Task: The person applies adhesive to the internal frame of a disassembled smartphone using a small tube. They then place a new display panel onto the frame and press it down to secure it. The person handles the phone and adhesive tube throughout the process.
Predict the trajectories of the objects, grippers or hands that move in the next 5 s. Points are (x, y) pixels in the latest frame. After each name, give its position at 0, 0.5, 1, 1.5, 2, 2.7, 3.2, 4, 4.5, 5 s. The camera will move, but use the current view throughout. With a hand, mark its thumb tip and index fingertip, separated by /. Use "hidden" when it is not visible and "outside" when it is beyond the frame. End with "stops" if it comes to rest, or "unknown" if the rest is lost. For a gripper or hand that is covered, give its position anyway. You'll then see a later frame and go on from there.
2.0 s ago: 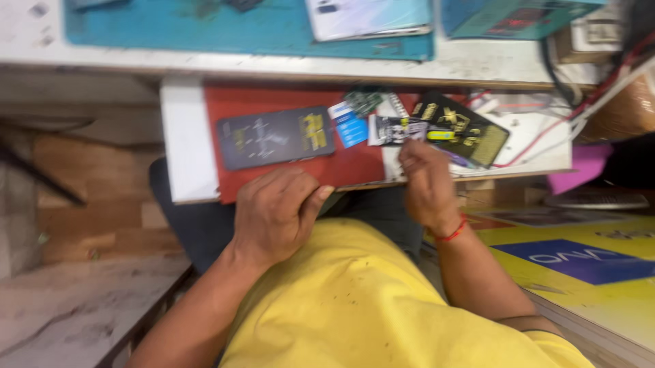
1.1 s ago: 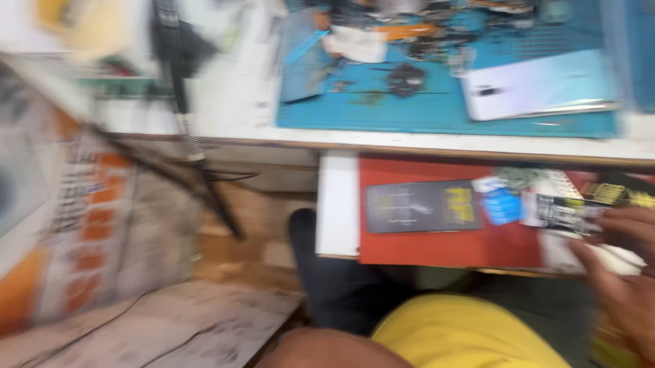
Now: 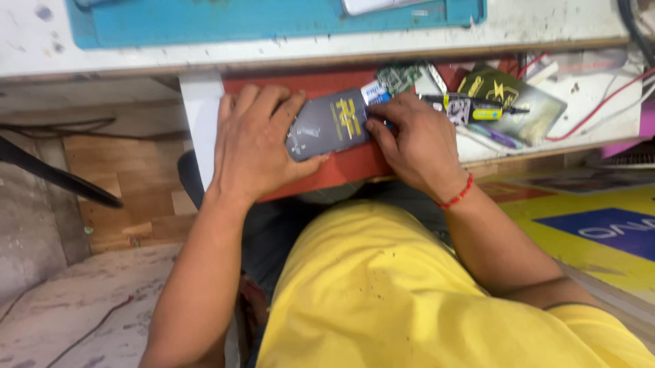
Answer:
phone display panel with RF film: (319, 127) (323, 120) (327, 119) (323, 117) (283, 100) (319, 109) (316, 114) (318, 112) (292, 119) (292, 119)
black G-21 adhesive tube: (463, 108) (463, 108) (463, 108) (463, 108) (463, 108) (463, 108) (463, 108) (463, 108) (472, 87) (432, 109)
small black tube cap: (519, 110) (519, 110) hidden hidden hidden hidden hidden hidden hidden (413, 29)
left hand: (320, 157)/(300, 93) (324, 153)/(306, 94) (330, 159)/(311, 94) (326, 156)/(301, 90) (306, 140)/(267, 72) (321, 147)/(293, 88) (319, 146)/(295, 89) (325, 152)/(298, 91) (369, 178)/(351, 142) (395, 121)/(404, 110)
right hand: (370, 121)/(370, 111) (373, 108)/(372, 103) (380, 105)/(382, 108) (441, 83)/(448, 83) (446, 114)/(468, 88) (362, 153)/(372, 87) (381, 184)/(395, 174) (386, 191)/(402, 174) (452, 114)/(442, 94) (408, 185)/(421, 161)

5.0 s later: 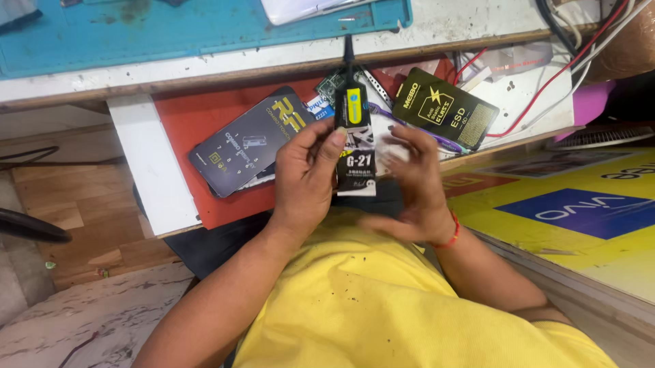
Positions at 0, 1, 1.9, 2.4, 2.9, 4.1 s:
black G-21 adhesive tube: (354, 133) (387, 161) (450, 137) (296, 150) (305, 172) (378, 120)
small black tube cap: (349, 48) (383, 119) (383, 64) (382, 34) (382, 34) hidden
left hand: (345, 137)/(354, 124) (383, 127)/(377, 119) (403, 34)/(406, 6) (305, 181)/(307, 180) (311, 195)/(313, 191) (307, 169)/(291, 153)
right hand: (363, 198)/(371, 173) (382, 185)/(382, 184) (432, 166)/(431, 151) (327, 208)/(329, 167) (330, 204)/(329, 194) (406, 124)/(383, 111)

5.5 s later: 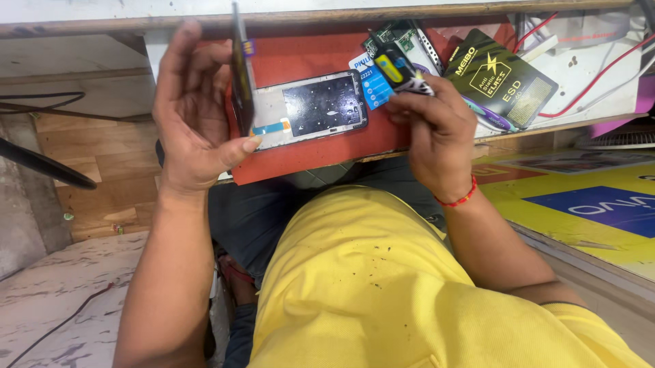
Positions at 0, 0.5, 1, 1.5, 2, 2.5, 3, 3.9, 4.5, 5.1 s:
phone display panel with RF film: (243, 72) (220, 70) (230, 101) (231, 124) (232, 133) (236, 138) (228, 140) stops
black G-21 adhesive tube: (401, 74) (380, 41) (345, 98) (312, 96) (295, 95) (282, 108) (280, 109) (280, 108) (289, 105) (293, 103)
open smartphone frame: (305, 109) (301, 100) (290, 89) (281, 74) (294, 68) stops
left hand: (259, 140)/(194, 29) (254, 141)/(179, 49) (263, 152)/(168, 79) (262, 165)/(170, 91) (273, 162)/(178, 95) (274, 168)/(187, 99) (274, 167)/(177, 101) (273, 167)/(181, 102) stops
right hand: (408, 111)/(397, 95) (355, 111)/(366, 65) (355, 110)/(377, 86) (322, 98)/(318, 74) (304, 106)/(301, 83) (301, 118)/(292, 98) (302, 120)/(290, 101) (299, 119)/(291, 101) (305, 114)/(298, 97) (313, 111)/(303, 94)

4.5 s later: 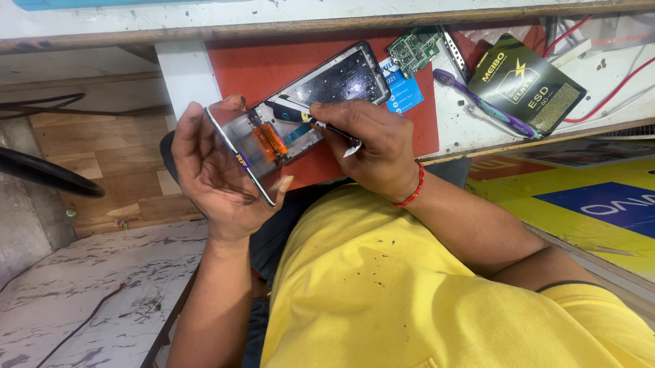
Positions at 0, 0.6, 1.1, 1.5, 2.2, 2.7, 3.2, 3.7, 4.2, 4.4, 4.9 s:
black G-21 adhesive tube: (306, 117) (309, 114) (315, 111) (319, 108) (330, 105) (338, 100) (345, 97) (353, 90) (363, 85) (367, 84) (379, 78)
right hand: (321, 124)/(315, 110) (329, 122)/(320, 106) (333, 120)/(327, 104) (337, 117)/(330, 102) (339, 111)/(342, 97) (348, 105)/(349, 92) (357, 103)/(357, 87) (364, 97)/(365, 83) (371, 95)/(375, 78) (374, 92)/(378, 75) (386, 85)/(392, 69)

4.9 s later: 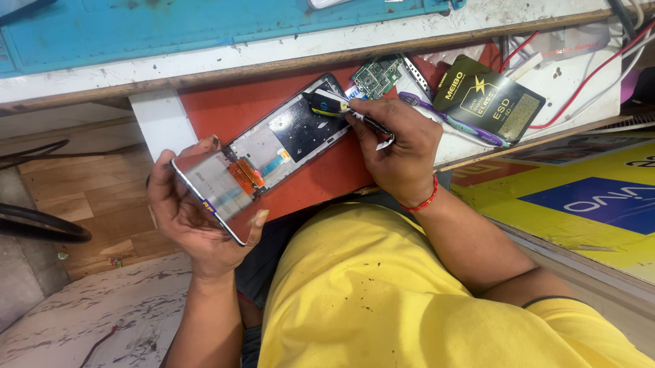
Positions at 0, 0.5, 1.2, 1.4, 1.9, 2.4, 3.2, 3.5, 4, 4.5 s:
phone display panel with RF film: (216, 192) (214, 192) (216, 192) (215, 192) (215, 191) (215, 190) (213, 191) (213, 191) (209, 193) (202, 192)
black G-21 adhesive tube: (345, 109) (354, 105) (365, 99) (367, 96) (374, 94) (375, 96) (380, 100) (381, 102) (584, 117) (428, 129)
right hand: (353, 115)/(355, 102) (361, 111)/(364, 99) (372, 108)/(375, 95) (373, 104)/(379, 92) (379, 101)/(385, 88) (381, 102)/(387, 89) (384, 108)/(392, 97) (385, 107)/(393, 95) (627, 89)/(624, 79) (428, 135)/(441, 124)

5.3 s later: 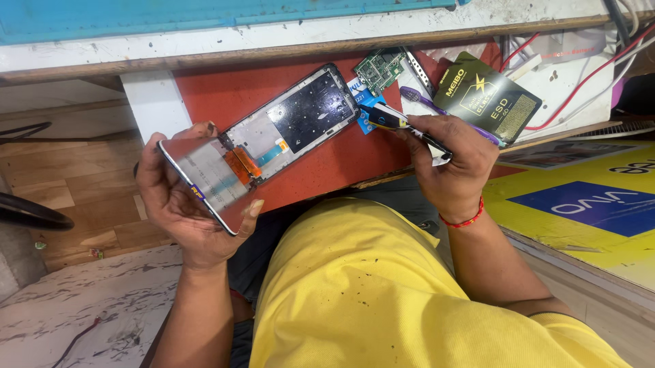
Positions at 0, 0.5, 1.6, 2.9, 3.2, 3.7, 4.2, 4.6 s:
black G-21 adhesive tube: (402, 124) (402, 124) (406, 130) (420, 126) (323, 176) (304, 182) (307, 180) (311, 179)
right hand: (408, 131)/(417, 120) (405, 133)/(413, 120) (406, 137)/(419, 124) (406, 133)/(416, 119) (325, 180)/(328, 167) (311, 187)/(310, 174) (314, 183)/(313, 172) (318, 180)/(316, 169)

